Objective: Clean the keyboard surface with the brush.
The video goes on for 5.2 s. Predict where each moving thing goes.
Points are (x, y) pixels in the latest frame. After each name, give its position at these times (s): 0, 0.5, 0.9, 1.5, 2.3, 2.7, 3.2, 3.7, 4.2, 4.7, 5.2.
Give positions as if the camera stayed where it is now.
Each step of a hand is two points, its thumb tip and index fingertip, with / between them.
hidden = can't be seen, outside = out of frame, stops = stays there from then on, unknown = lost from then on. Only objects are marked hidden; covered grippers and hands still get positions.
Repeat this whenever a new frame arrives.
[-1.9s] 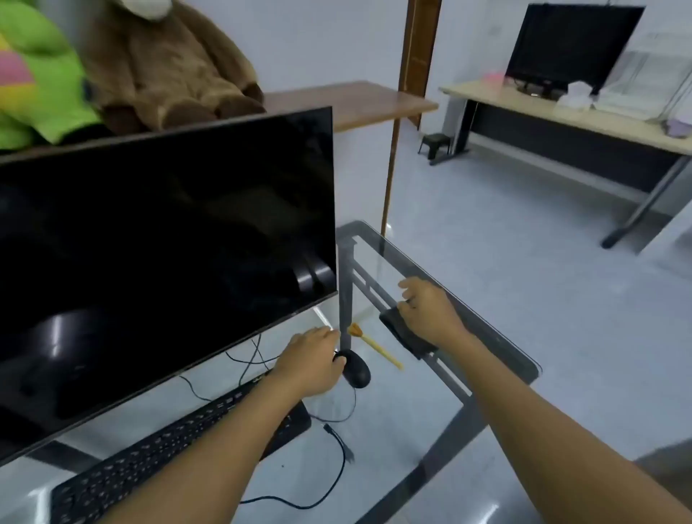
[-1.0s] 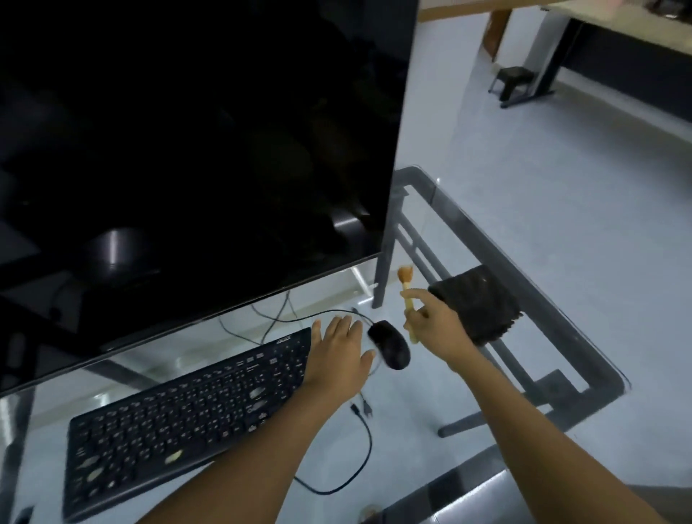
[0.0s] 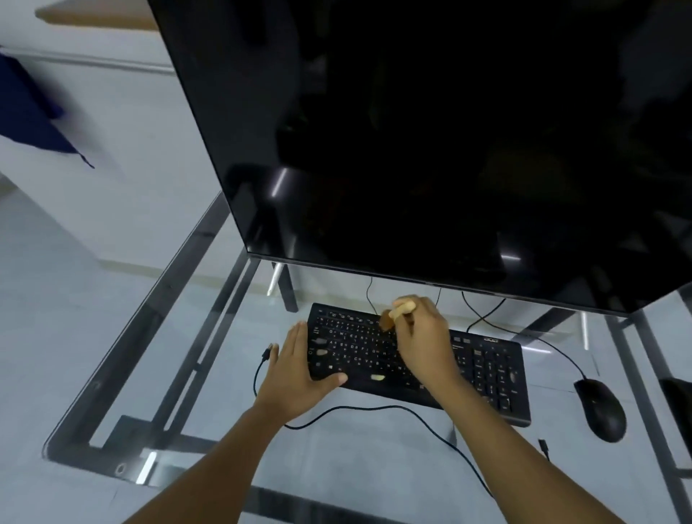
small brush with yellow handle and brown bristles: (397, 313) (365, 301) (336, 305) (351, 299) (347, 349) (399, 310) (405, 319) (413, 342) (420, 356) (423, 358) (452, 332)
left hand: (347, 372)/(307, 318) (338, 375)/(303, 327) (336, 373)/(303, 325) (332, 370)/(310, 332) (314, 328)/(313, 315) (355, 393)/(352, 357) (360, 388)/(357, 356) (377, 382)/(360, 341) (378, 394)/(360, 346) (382, 380)/(369, 335) (407, 362)/(393, 328)
right hand: (398, 314)/(393, 312) (364, 296)/(361, 299) (343, 297)/(340, 298) (354, 300)/(348, 297) (353, 349)/(346, 345) (400, 309)/(396, 303) (412, 314)/(408, 310) (425, 333)/(421, 331) (426, 346)/(424, 343) (429, 347)/(429, 347) (460, 325)/(457, 325)

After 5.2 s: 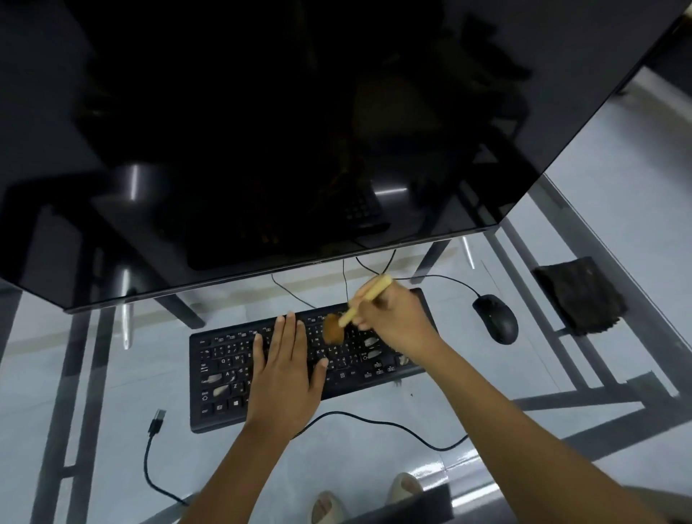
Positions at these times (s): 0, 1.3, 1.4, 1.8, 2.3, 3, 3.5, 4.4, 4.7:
small brush with yellow handle and brown bristles: (356, 309) (414, 295) (420, 295) (442, 299) (452, 296) (343, 305) (329, 307) (237, 379) (249, 353)
left hand: (322, 356)/(297, 324) (359, 358)/(336, 318) (362, 356)/(338, 318) (366, 354)/(343, 317) (362, 367)/(327, 325) (263, 403)/(203, 374) (252, 410)/(193, 381) (250, 413)/(183, 388) (251, 415)/(179, 392)
right hand: (362, 298)/(359, 299) (419, 291)/(415, 292) (426, 288)/(422, 291) (444, 291)/(442, 296) (453, 285)/(452, 289) (337, 297)/(338, 301) (325, 301)/(324, 305) (224, 364)/(233, 366) (240, 331)/(246, 333)

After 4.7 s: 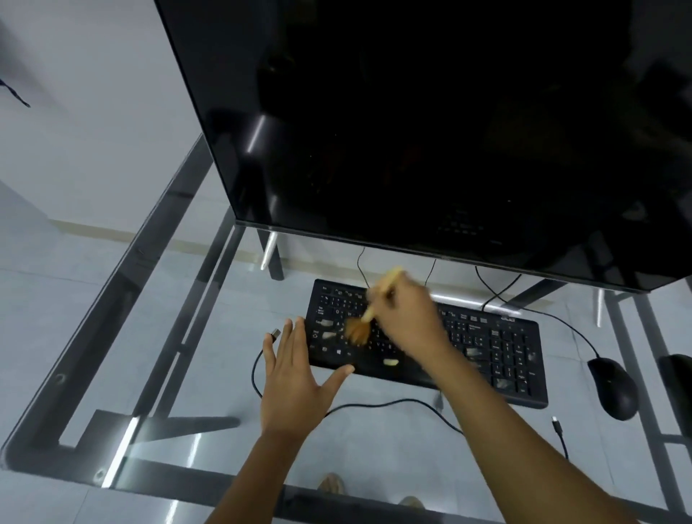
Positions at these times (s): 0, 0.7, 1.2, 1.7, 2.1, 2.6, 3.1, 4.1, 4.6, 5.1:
small brush with yellow handle and brown bristles: (372, 309) (340, 283) (369, 285) (364, 270) (375, 310) (354, 331) (380, 319) (423, 303) (445, 320) (485, 315)
left hand: (352, 363)/(298, 318) (344, 354)/(295, 316) (342, 352)/(301, 311) (350, 361)/(300, 312) (356, 358)/(305, 302) (361, 370)/(313, 302) (357, 369)/(310, 303) (411, 358)/(379, 299) (407, 350)/(389, 299) (403, 335)/(382, 292)
right hand: (372, 287)/(375, 292) (344, 270)/(343, 274) (374, 276)/(372, 276) (366, 264)/(363, 266) (381, 296)/(380, 298) (355, 315)/(357, 317) (387, 301)/(387, 304) (433, 292)/(429, 291) (455, 310)/(451, 309) (495, 316)/(488, 314)

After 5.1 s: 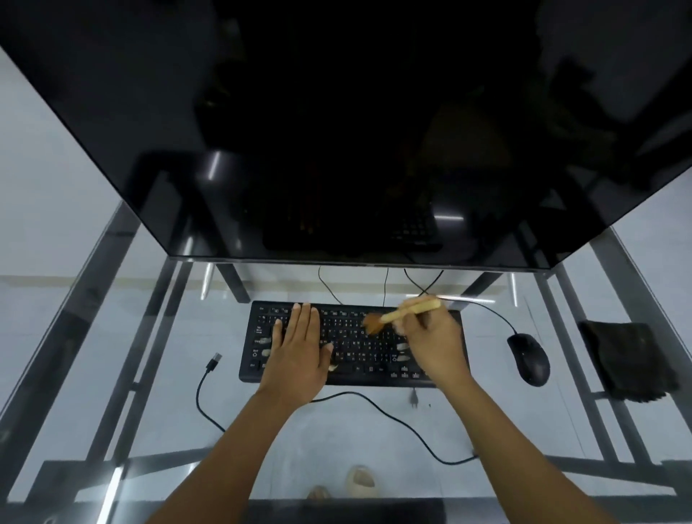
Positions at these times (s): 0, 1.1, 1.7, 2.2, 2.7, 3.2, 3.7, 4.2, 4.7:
small brush with yellow handle and brown bristles: (398, 313) (385, 314) (425, 307) (461, 309) (481, 343) (454, 309) (383, 304) (329, 298) (289, 282)
left hand: (329, 342)/(313, 305) (329, 342)/(319, 313) (376, 370)/(367, 331) (389, 375)/(377, 333) (386, 374)/(375, 333) (341, 354)/(320, 318) (291, 374)/(266, 339) (287, 374)/(265, 341) (281, 367)/(238, 330)
right hand: (407, 313)/(400, 312) (393, 312)/(389, 309) (435, 307)/(432, 303) (469, 307)/(463, 305) (483, 334)/(482, 335) (455, 307)/(454, 306) (385, 301)/(383, 301) (329, 297)/(327, 297) (291, 280)/(288, 281)

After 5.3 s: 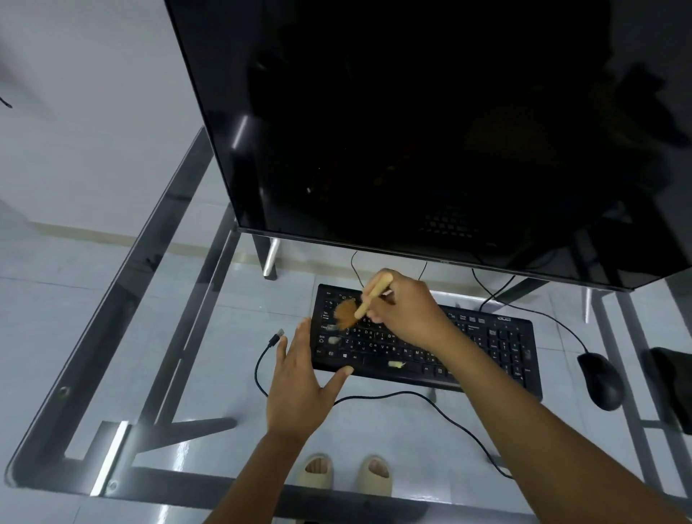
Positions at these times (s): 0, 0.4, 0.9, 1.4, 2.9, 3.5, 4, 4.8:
small brush with yellow handle and brown bristles: (364, 306) (409, 300) (358, 340) (401, 324) (452, 351) (505, 304) (527, 308) (577, 373)
left hand: (351, 364)/(306, 318) (351, 365)/(307, 317) (358, 371)/(316, 316) (369, 369)/(321, 309) (419, 379)/(391, 320) (433, 371)/(408, 324) (459, 370)/(435, 322) (471, 378)/(444, 328)
right hand: (375, 291)/(372, 292) (415, 294)/(414, 292) (356, 324)/(371, 332) (404, 310)/(408, 316) (464, 337)/(457, 340) (507, 302)/(503, 301) (529, 307)/(524, 306) (587, 361)/(585, 364)

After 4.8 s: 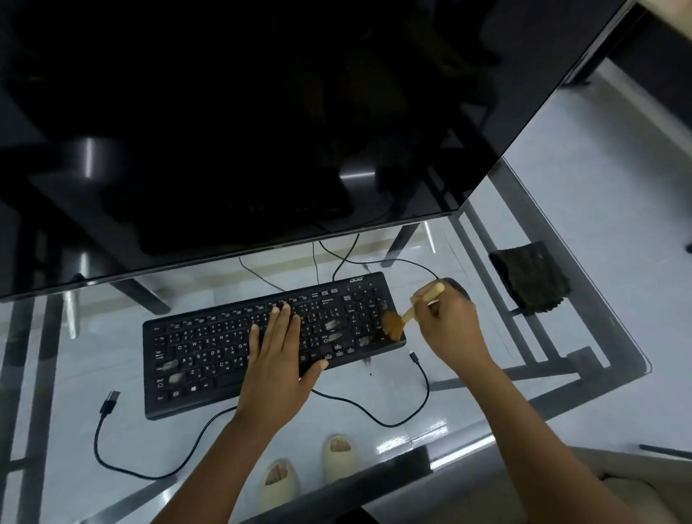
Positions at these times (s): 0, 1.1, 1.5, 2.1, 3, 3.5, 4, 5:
small brush with yellow handle and brown bristles: (412, 311) (266, 317) (219, 310) (169, 323) (282, 317) (308, 297) (324, 300) (485, 275)
left hand: (326, 356)/(295, 315) (261, 374)/(228, 342) (212, 383)/(161, 353) (199, 395)/(136, 360) (269, 379)/(241, 334) (292, 371)/(264, 326) (293, 370)/(266, 325) (415, 330)/(384, 289)
right hand: (417, 297)/(416, 301) (267, 294)/(267, 298) (221, 303)/(220, 305) (178, 315)/(167, 317) (290, 299)/(286, 303) (316, 294)/(311, 295) (328, 300)/(326, 298) (495, 290)/(500, 290)

